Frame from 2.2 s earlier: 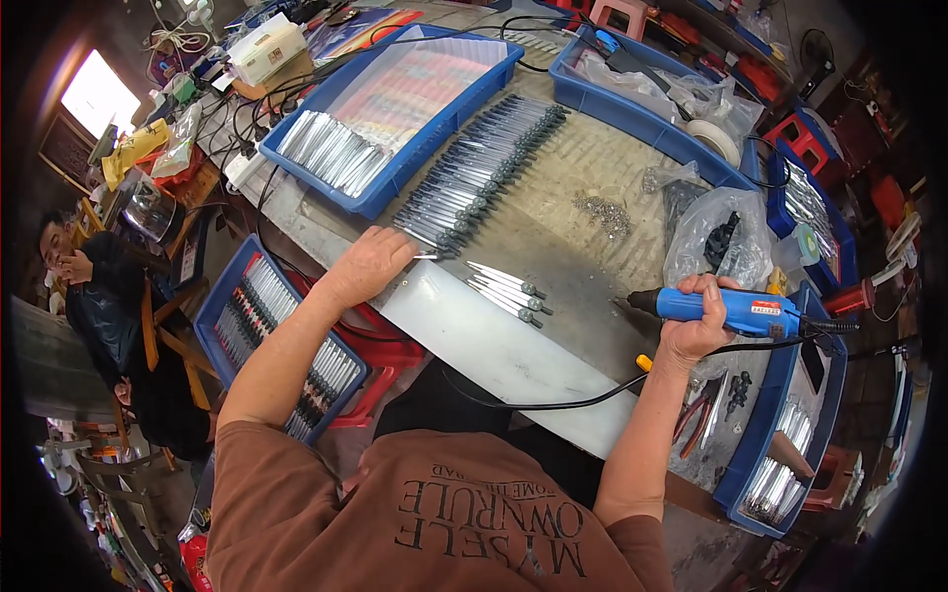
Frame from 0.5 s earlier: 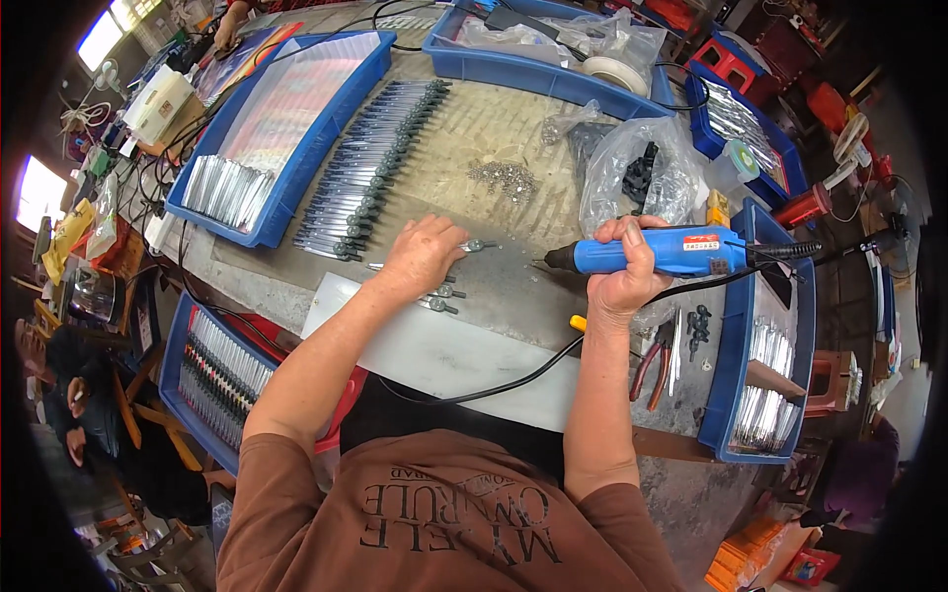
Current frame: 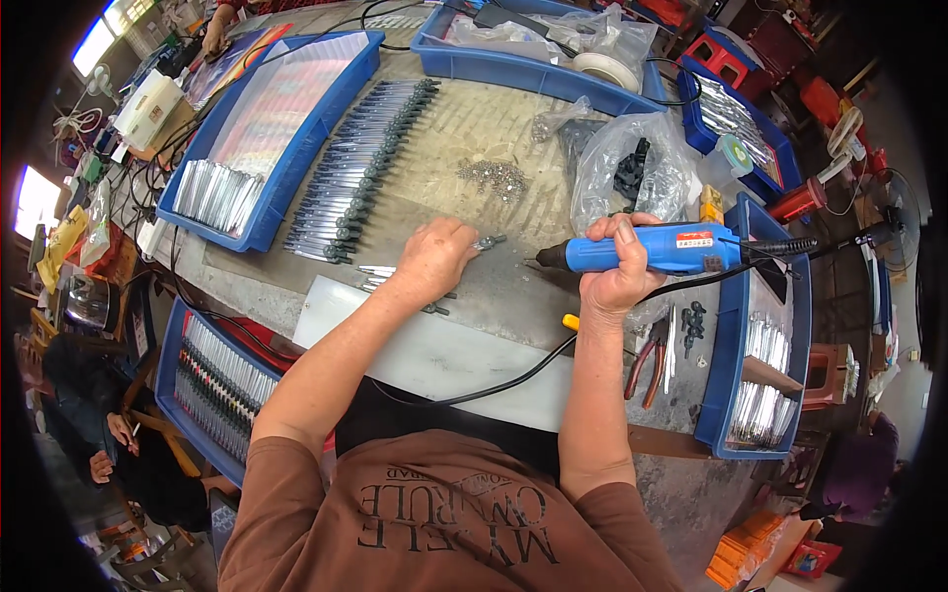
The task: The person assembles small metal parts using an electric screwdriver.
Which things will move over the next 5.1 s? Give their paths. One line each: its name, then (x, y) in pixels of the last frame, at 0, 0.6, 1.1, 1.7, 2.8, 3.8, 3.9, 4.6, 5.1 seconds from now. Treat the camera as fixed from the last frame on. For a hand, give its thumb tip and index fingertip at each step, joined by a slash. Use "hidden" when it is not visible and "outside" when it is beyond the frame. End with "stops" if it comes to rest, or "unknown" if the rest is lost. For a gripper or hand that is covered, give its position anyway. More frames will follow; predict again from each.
blue electric screwdriver: (656, 249) (654, 249) (654, 248) (653, 248) (631, 222) (589, 178) (581, 174) (592, 179) (655, 244)
metal drawing compass with dark head: (474, 246) (479, 246) (477, 246) (477, 244) (482, 245) (488, 248) (488, 248) (494, 244) (507, 253)
left hand: (473, 250)/(471, 240) (478, 251)/(472, 241) (477, 253)/(472, 245) (475, 248)/(469, 240) (482, 250)/(475, 244) (485, 253)/(480, 246) (485, 253)/(480, 247) (487, 250)/(482, 244) (486, 261)/(492, 255)
right hand: (627, 223)/(638, 211) (627, 223)/(633, 213) (625, 222)/(633, 211) (622, 224)/(636, 209) (590, 203)/(603, 190) (530, 175)/(551, 159) (525, 174)/(546, 158) (517, 176)/(547, 157) (619, 218)/(641, 204)

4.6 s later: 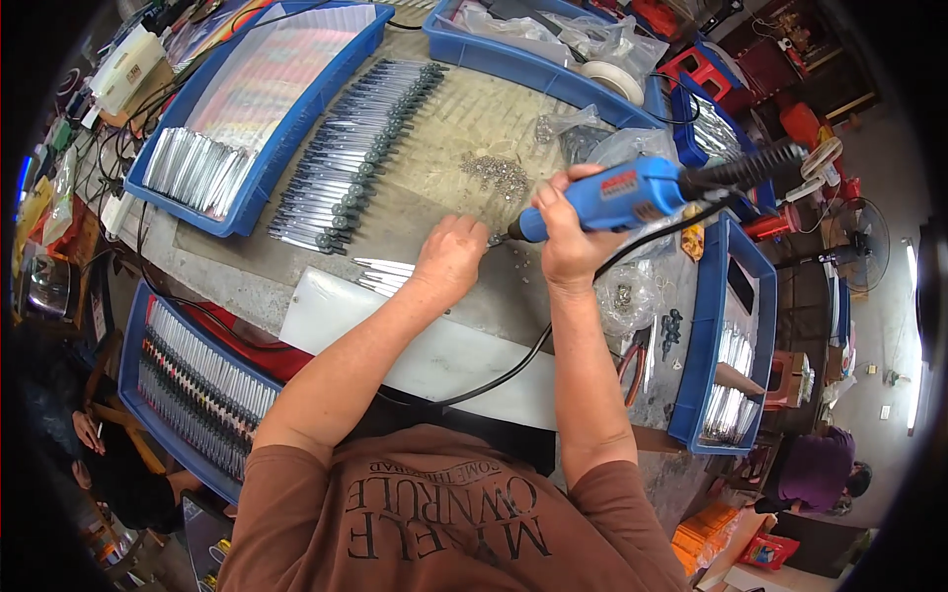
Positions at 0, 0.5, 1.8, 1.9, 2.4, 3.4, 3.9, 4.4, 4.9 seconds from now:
blue electric screwdriver: (615, 197) (657, 260) (635, 222) (625, 206) (597, 170) (654, 264) stops
metal drawing compass with dark head: (489, 241) (505, 253) (505, 259) (506, 259) (509, 256) (412, 255) (390, 256) stops
metal drawing compass with dark head: hidden hidden hidden hidden hidden hidden (312, 245) (312, 244) (358, 240)
left hand: (481, 247)/(477, 241) (481, 258)/(488, 253) (498, 260)/(495, 254) (498, 260)/(496, 255) (498, 259)/(500, 252) (403, 253)/(407, 245) (311, 248)/(310, 240) (309, 251)/(306, 236) (353, 252)/(351, 238)
right hand: (542, 184)/(572, 168) (629, 234)/(647, 222) (590, 204)/(605, 193) (573, 195)/(592, 184) (536, 181)/(561, 165) (628, 239)/(645, 223) stops

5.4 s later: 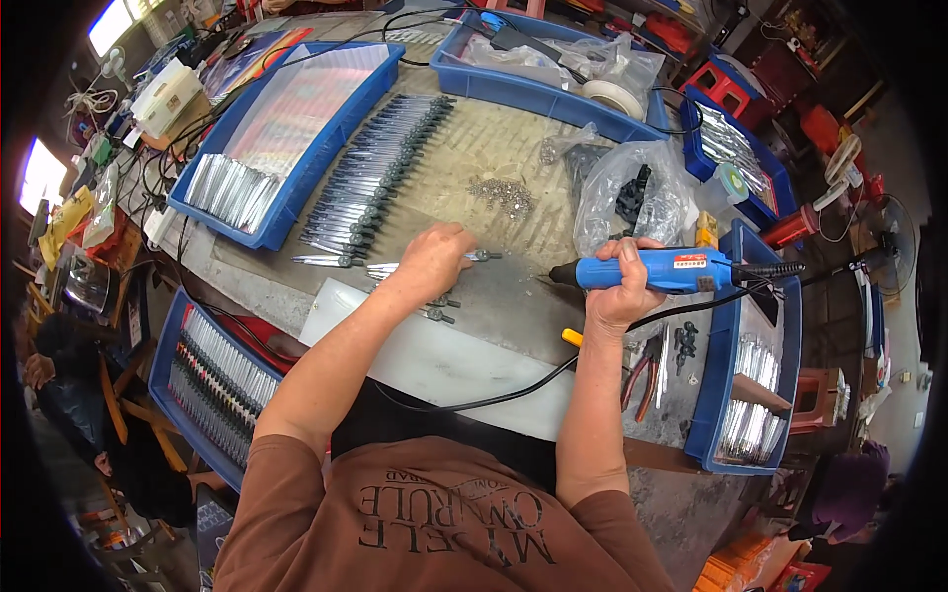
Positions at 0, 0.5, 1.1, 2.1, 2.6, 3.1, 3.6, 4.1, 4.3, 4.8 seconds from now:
blue electric screwdriver: (658, 271) (657, 270) (657, 269) (603, 199) (598, 195) (565, 162) (621, 222) (638, 253) (644, 265) (646, 268)
metal drawing compass with dark head: (467, 258) (477, 247) (489, 246) (500, 248) (501, 249) (502, 248) (506, 245) (487, 264) (490, 253) (485, 256)
left hand: (467, 263)/(469, 248) (475, 253)/(473, 242) (488, 250)/(483, 242) (495, 254)/(490, 247) (494, 256)/(491, 249) (490, 254)/(493, 249) (486, 256)/(489, 247) (476, 270)/(477, 261) (470, 262)/(474, 254) (481, 261)/(478, 252)
right hand: (631, 243)/(643, 236) (631, 244)/(641, 236) (630, 244)/(641, 235) (556, 185)/(575, 173) (552, 184)/(570, 173) (512, 176)/(527, 164) (565, 202)/(596, 180) unknown

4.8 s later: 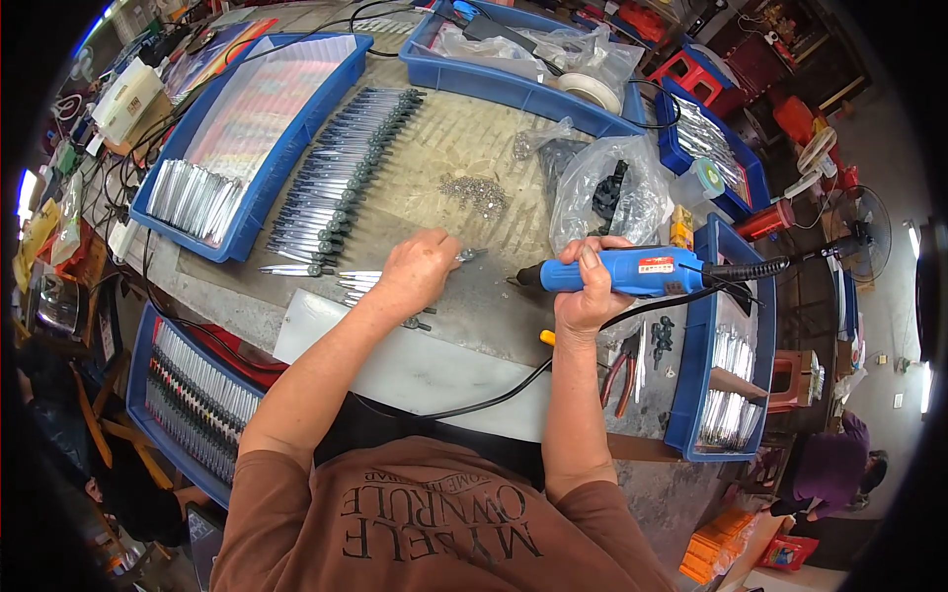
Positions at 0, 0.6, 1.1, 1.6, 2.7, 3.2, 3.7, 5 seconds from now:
blue electric screwdriver: (627, 272) (628, 272) (628, 266) (585, 206) (537, 153) (575, 235) (631, 278) (636, 272)
metal drawing compass with dark head: (458, 258) (472, 255) (474, 253) (474, 256) (479, 256) (480, 253) (433, 259) (374, 275)
left hand: (454, 263)/(451, 253) (466, 260)/(462, 253) (467, 260)/(462, 255) (471, 261)/(466, 257) (466, 261)/(470, 259) (471, 258)/(470, 253) (420, 269)/(425, 259) (302, 280)/(300, 270)
right hand: (590, 250)/(614, 234) (590, 250)/(616, 233) (591, 242)/(611, 228) (536, 193)/(559, 179) (489, 169)/(509, 157) (514, 218)/(547, 196) (599, 257)/(616, 239) (609, 250)/(625, 234)

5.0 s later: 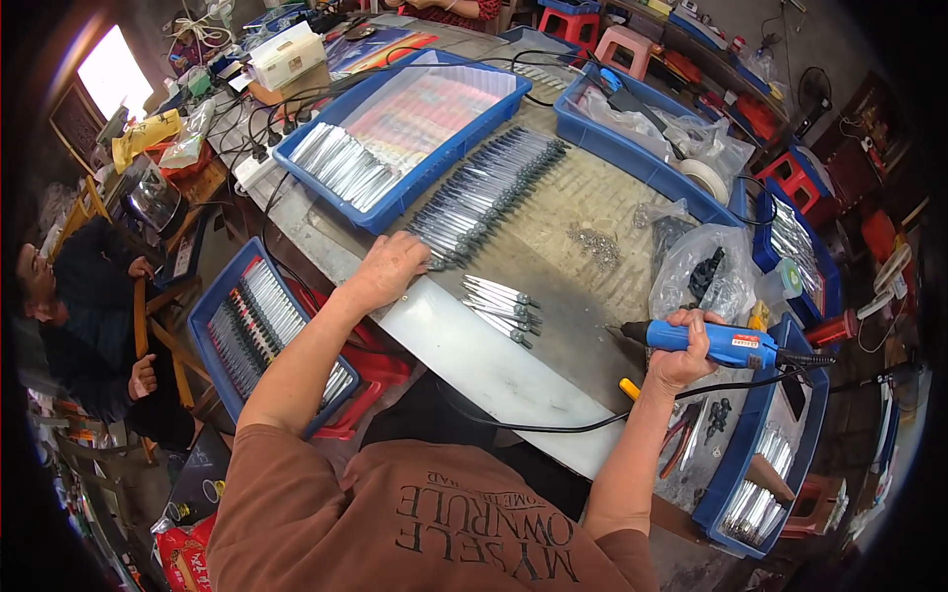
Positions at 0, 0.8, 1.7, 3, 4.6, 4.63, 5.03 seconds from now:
blue electric screwdriver: (714, 342) (715, 346) (718, 347) (690, 303) (668, 274) (673, 280) (709, 333)
metal drawing compass with dark head: (421, 266) (547, 282) (572, 304) (577, 306) stops
left hand: (424, 271)/(426, 261) (543, 285)/(546, 276) (570, 308)/(570, 299) (572, 313)/(572, 302) stops
right hand: (697, 317)/(711, 308) (700, 319)/(712, 312) (701, 320)/(712, 313) (658, 279)/(680, 270) (617, 265)/(643, 253) (621, 265)/(647, 254) (678, 304)/(706, 294)

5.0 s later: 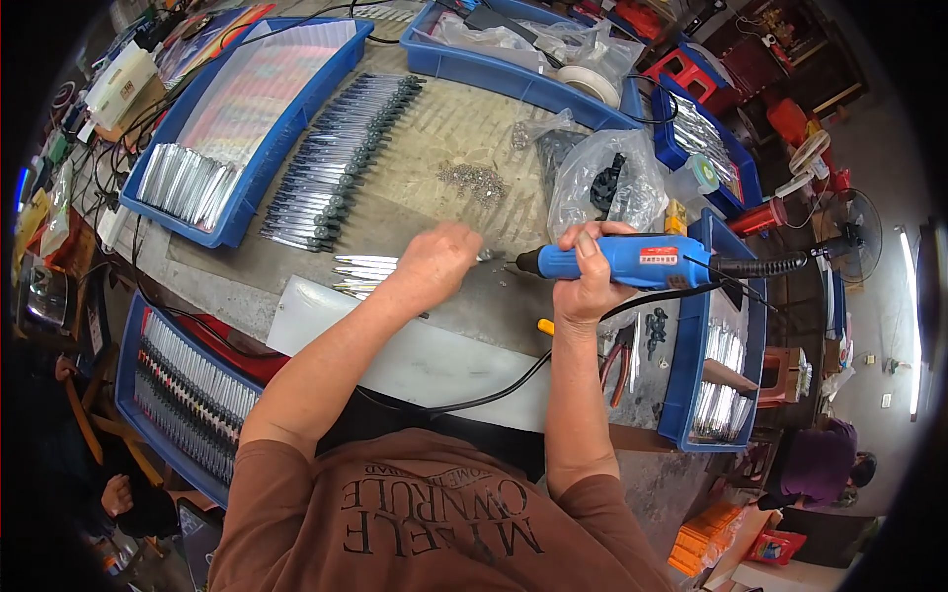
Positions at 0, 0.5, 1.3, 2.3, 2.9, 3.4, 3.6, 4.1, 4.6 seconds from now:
metal drawing compass with dark head: (477, 256) (487, 273) (484, 271) (473, 262) (479, 266) stops
left hand: (471, 261)/(470, 251) (479, 278)/(477, 270) (479, 276)/(478, 267) (455, 267)/(462, 259) (474, 270)/(472, 263) unknown
right hand: (585, 235)/(617, 216) (601, 244)/(624, 232) (590, 245)/(618, 226) (600, 248)/(627, 230) stops

